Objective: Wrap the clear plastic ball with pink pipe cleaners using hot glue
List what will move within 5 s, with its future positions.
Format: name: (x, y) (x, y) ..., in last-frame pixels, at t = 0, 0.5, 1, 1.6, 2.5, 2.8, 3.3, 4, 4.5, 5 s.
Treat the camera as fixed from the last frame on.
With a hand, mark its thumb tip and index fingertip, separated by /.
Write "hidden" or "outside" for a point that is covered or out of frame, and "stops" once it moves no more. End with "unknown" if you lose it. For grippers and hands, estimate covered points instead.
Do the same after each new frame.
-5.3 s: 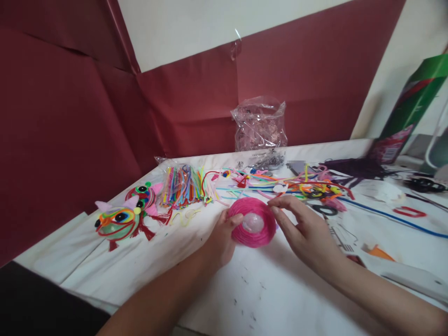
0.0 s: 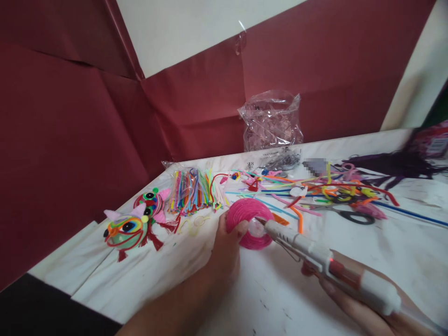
right hand: (315, 279)/(309, 275) (319, 278)/(311, 278) (317, 283)/(309, 270) (317, 275)/(320, 286) (319, 280)/(324, 293) unknown

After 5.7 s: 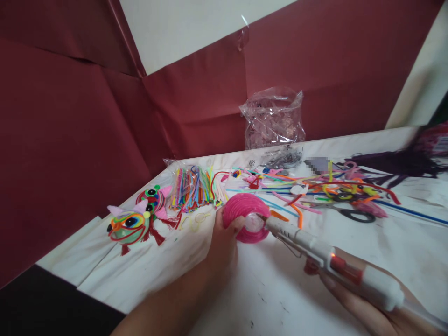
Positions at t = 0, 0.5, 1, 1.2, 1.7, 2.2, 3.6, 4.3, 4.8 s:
plastic ball wrapped in pink pipe cleaners: (247, 217) (251, 220) (247, 217) (246, 216) (249, 218) (249, 218) (242, 213) (240, 210) (255, 224)
white hot glue gun: (335, 262) (333, 267) (338, 263) (339, 262) (337, 268) (336, 267) hidden (368, 269) (367, 265)
left hand: (244, 216)/(233, 202) (250, 221)/(237, 204) (244, 217)/(232, 201) (242, 215)/(230, 200) (248, 220)/(234, 203) (247, 219)/(233, 203) (236, 210)/(230, 199) (234, 205)/(230, 195) (252, 223)/(242, 207)
right hand: (314, 274)/(320, 286) (316, 281)/(313, 276) (319, 272)/(326, 292) (319, 271)/(324, 288) (321, 273)/(317, 281) (324, 272)/(317, 280) unknown

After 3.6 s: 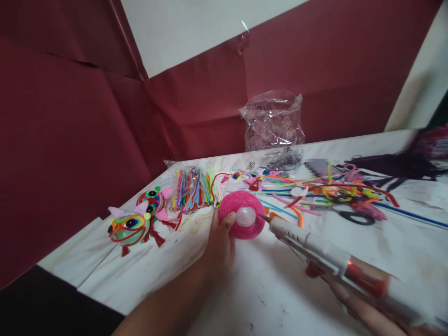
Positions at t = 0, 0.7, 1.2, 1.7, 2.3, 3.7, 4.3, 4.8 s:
plastic ball wrapped in pink pipe cleaners: (242, 215) (240, 212) (255, 226) (259, 232) (262, 229) (258, 229) (264, 237) (265, 239)
left hand: (235, 211)/(230, 200) (234, 207)/(230, 196) (251, 225)/(242, 208) (259, 234)/(245, 210) (266, 242)/(243, 210) (256, 225)/(241, 210) (264, 234)/(251, 216) (265, 240)/(254, 216)

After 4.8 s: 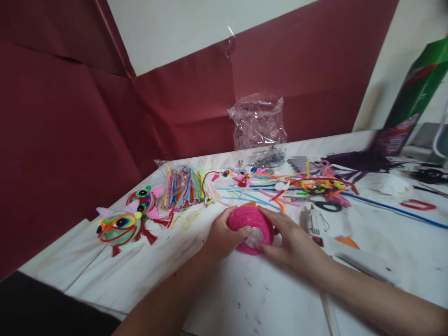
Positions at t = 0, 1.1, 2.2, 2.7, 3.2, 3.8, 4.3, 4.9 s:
plastic ball wrapped in pink pipe cleaners: (250, 229) (253, 228) (247, 225) (248, 225) (245, 224) (244, 227) (239, 219) (240, 217)
left hand: (250, 229)/(241, 209) (255, 226)/(240, 205) (243, 211)/(241, 207) (212, 203)/(213, 213) (238, 216)/(230, 206) (245, 224)/(233, 209) (240, 213)/(227, 203) (239, 210)/(227, 201)
right hand: (257, 237)/(255, 211) (264, 229)/(258, 211) (268, 214)/(265, 200) (258, 241)/(254, 206) (258, 240)/(254, 210) (257, 244)/(249, 211) (293, 231)/(288, 224) (370, 256)/(350, 249)

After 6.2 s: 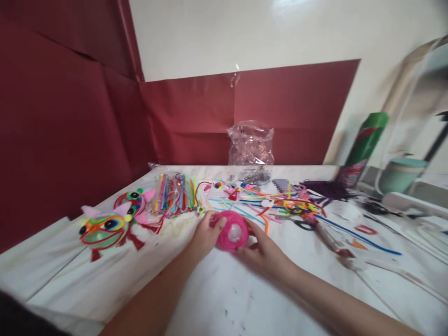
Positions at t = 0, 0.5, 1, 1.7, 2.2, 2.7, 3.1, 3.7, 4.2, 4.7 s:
plastic ball wrapped in pink pipe cleaners: (230, 231) (233, 234) (233, 233) (235, 229) (244, 243) (240, 230) (241, 234) (239, 232) (235, 236) (231, 232)
left hand: (225, 219)/(221, 217) (219, 215)/(216, 225) (232, 226)/(224, 217) (208, 211)/(208, 221) (243, 258)/(233, 215) (233, 236)/(226, 212) (212, 214)/(211, 224) (222, 214)/(231, 219) (221, 213)/(221, 223) (237, 247)/(229, 212)

